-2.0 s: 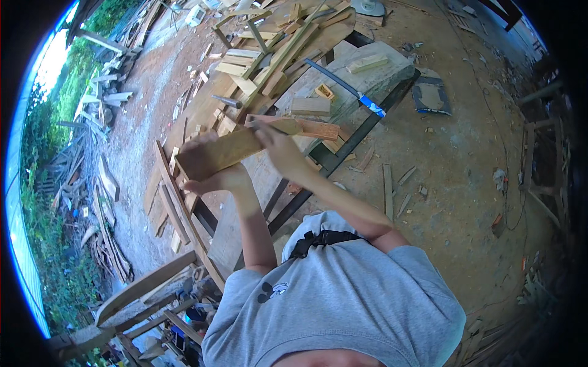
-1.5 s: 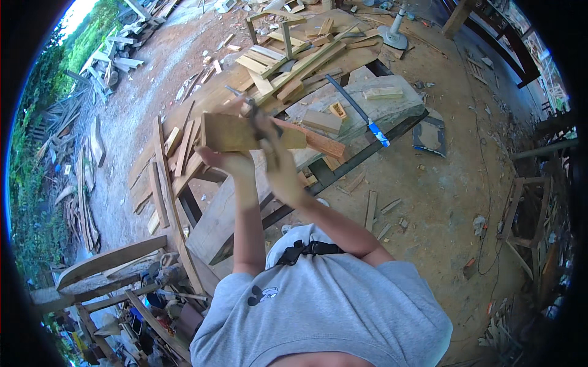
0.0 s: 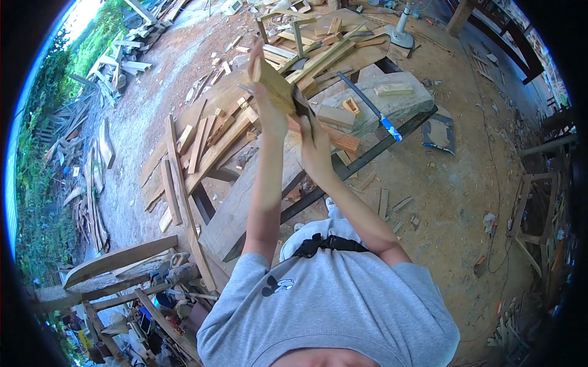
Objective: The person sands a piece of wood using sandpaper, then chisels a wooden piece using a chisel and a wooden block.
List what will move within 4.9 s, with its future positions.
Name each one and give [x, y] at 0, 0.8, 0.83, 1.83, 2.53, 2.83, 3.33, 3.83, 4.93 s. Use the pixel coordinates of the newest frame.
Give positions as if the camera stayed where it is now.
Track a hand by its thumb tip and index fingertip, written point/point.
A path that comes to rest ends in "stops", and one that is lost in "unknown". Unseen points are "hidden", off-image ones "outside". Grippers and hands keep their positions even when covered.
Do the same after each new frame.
tapered light wooden leg: [276, 85] [256, 117] [251, 125] [243, 348] [191, 201] [235, 137] [271, 85] stops
dark sandpaper sheet: [301, 106] [323, 140] [326, 142] [221, 237] stops
chisel: [245, 89] [245, 89] [245, 89] [245, 89] [245, 89] [245, 89] [245, 89] [249, 91] [254, 136]
small notched wooden piece: [262, 105] [262, 105] [262, 105] [262, 105] [262, 105] [262, 105] [255, 120] [250, 130] [274, 157]
left hand: [245, 84]/[257, 51] [185, 114]/[206, 78] [176, 126]/[195, 89] [208, 365]/[211, 350] [137, 212]/[150, 194] [176, 159]/[187, 146] [268, 123]/[255, 134] [255, 129]/[258, 137] [284, 154]/[268, 136]
right hand: [300, 119]/[300, 100] [322, 144]/[322, 144] [325, 145]/[326, 147] [233, 223]/[231, 214] [257, 215]/[252, 190] [300, 144]/[298, 129] [296, 100]/[303, 85] [266, 115]/[255, 102] [263, 146]/[260, 131]

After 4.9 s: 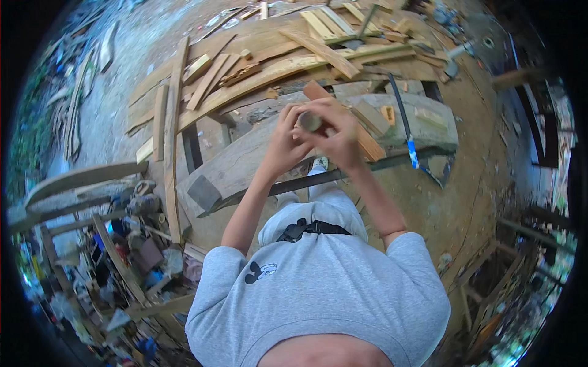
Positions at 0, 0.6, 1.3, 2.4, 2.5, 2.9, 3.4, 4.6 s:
chisel: [310, 122] [261, 130] [258, 128] [265, 119] [265, 120] [266, 117] [276, 109] [274, 112]
long reddish wooden block: [354, 129] [336, 116] [344, 120] [344, 120] [344, 120] [344, 120] [344, 120] [435, 43]
left hand: [315, 140]/[306, 112] [241, 103]/[240, 114] [224, 107]/[232, 117] [239, 91]/[244, 108] [238, 91]/[243, 107] [240, 90]/[244, 104] [271, 82]/[270, 94] [275, 84]/[273, 95]
right hand: [303, 127]/[307, 109] [352, 150]/[369, 140] [306, 140]/[304, 124] [306, 138]/[305, 126] [306, 139]/[305, 127] [306, 139]/[305, 126] [313, 136]/[318, 120] [362, 80]/[394, 58]

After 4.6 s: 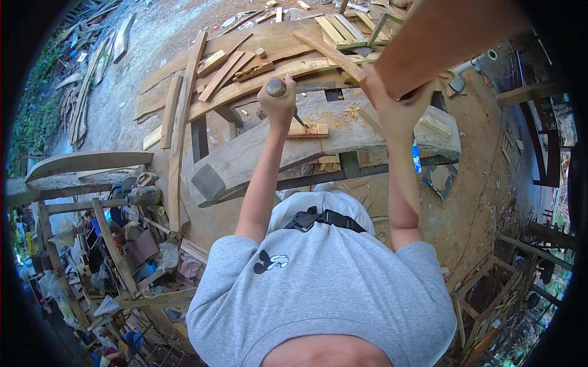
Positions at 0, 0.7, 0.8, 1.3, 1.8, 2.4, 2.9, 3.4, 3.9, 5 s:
chisel: [286, 104] [287, 106] [288, 109] [271, 117] [273, 119] [264, 117] [271, 114] [280, 109] [279, 106] [283, 105]
long reddish wooden block: [436, 41] [311, 63] [347, 32] [361, 94] [351, 109] [357, 118] [357, 118] [357, 118] [357, 118] [355, 107]
left hand: [288, 78]/[285, 88] [286, 82]/[285, 95] [287, 88]/[287, 101] [260, 91]/[263, 104] [259, 93]/[261, 109] [246, 93]/[249, 108] [259, 89]/[261, 104] [272, 84]/[273, 98] [275, 81]/[274, 94] [284, 82]/[282, 94]
right hand: [371, 72]/[401, 54] [373, 80]/[365, 50] [371, 72]/[383, 44] [369, 133]/[381, 122] [352, 129]/[370, 115] [314, 139]/[314, 129] [318, 138]/[319, 127] [317, 137]/[318, 126] [317, 137]/[318, 126] [367, 135]/[378, 121]

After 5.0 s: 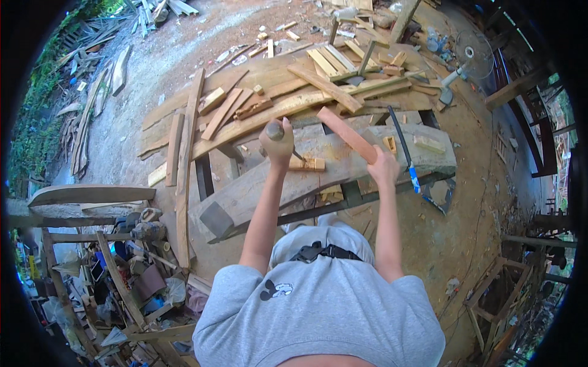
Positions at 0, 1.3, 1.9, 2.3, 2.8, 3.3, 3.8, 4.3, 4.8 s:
chisel: [286, 143] [286, 142] [297, 152] [283, 142] [286, 140] [286, 143] [282, 143] stops
long reddish wooden block: [352, 138] [411, 74] [310, 120] [369, 114] [348, 158] [352, 158] [354, 159] [354, 151] [356, 157]
left hand: [285, 120]/[284, 133] [288, 118]/[286, 132] [286, 117]/[286, 131] [282, 120]/[284, 130] [280, 112]/[279, 126] [281, 112]/[278, 131] [276, 115]/[273, 133] [274, 120]/[270, 135] [276, 122]/[276, 132]
right hand: [366, 164]/[375, 149] [366, 118]/[384, 90] [361, 122]/[361, 96] [359, 160]/[369, 152] [343, 189]/[352, 185] [339, 187]/[350, 186] [339, 188]/[350, 188] [340, 177]/[355, 177] [320, 176]/[326, 157]

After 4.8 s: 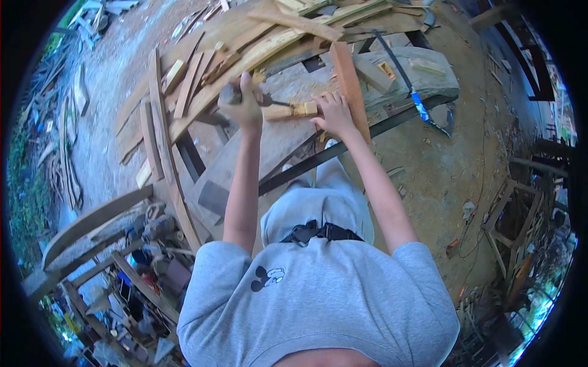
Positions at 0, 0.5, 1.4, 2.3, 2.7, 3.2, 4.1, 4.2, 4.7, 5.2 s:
chisel: [257, 98] [258, 99] [266, 93] [261, 88] [278, 90] [271, 81] [260, 94] [261, 93] [247, 105] [252, 103]
long reddish wooden block: [350, 90] [350, 90] [350, 90] [342, 59] [341, 65] [311, 41] [320, 60] [309, 47] [368, 58] [359, 97]
left hand: [245, 74]/[249, 85] [245, 72]/[248, 85] [254, 64]/[258, 80] [257, 63]/[261, 72] [267, 54]/[268, 66] [277, 62]/[272, 73] [251, 71]/[256, 87] [252, 70]/[256, 81] [227, 82]/[234, 95] [232, 81]/[240, 95]
right hand: [314, 119]/[315, 97] [308, 117]/[309, 103] [308, 117]/[308, 102] [349, 90]/[362, 76] [338, 59]/[337, 19] [338, 52]/[338, 28] [308, 26]/outside [307, 53]/[290, 19] [367, 90]/[376, 71] [360, 125]/[367, 103]

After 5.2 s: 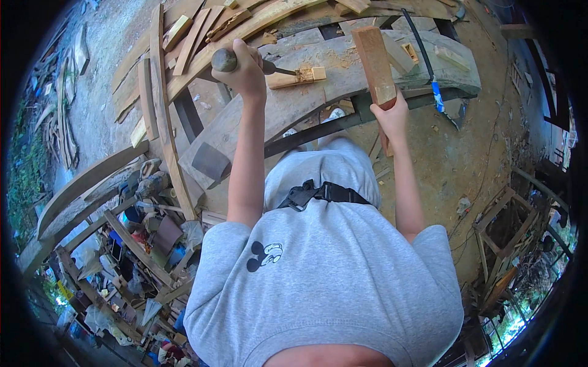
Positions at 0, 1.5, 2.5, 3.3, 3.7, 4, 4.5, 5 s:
chisel: [259, 65] [275, 73] [268, 61] [262, 60] [265, 59] [265, 60] [275, 61] [291, 81]
long reddish wooden block: [378, 73] [290, 36] outside outside [366, 13] outside [281, 17] [321, 35]
left hand: [239, 40]/[247, 55] [255, 39]/[260, 54] [263, 33]/[266, 49] [246, 36]/[250, 46] [250, 33]/[258, 45] [256, 33]/[265, 46] [268, 35]/[275, 45] [273, 32]/[280, 40]
right hand: [375, 103]/[386, 82] [326, 27]/outside [320, 4]/outside [373, 11]/outside [384, 36]/outside [373, 0]/outside [334, 28]/outside [349, 27]/[298, 0]

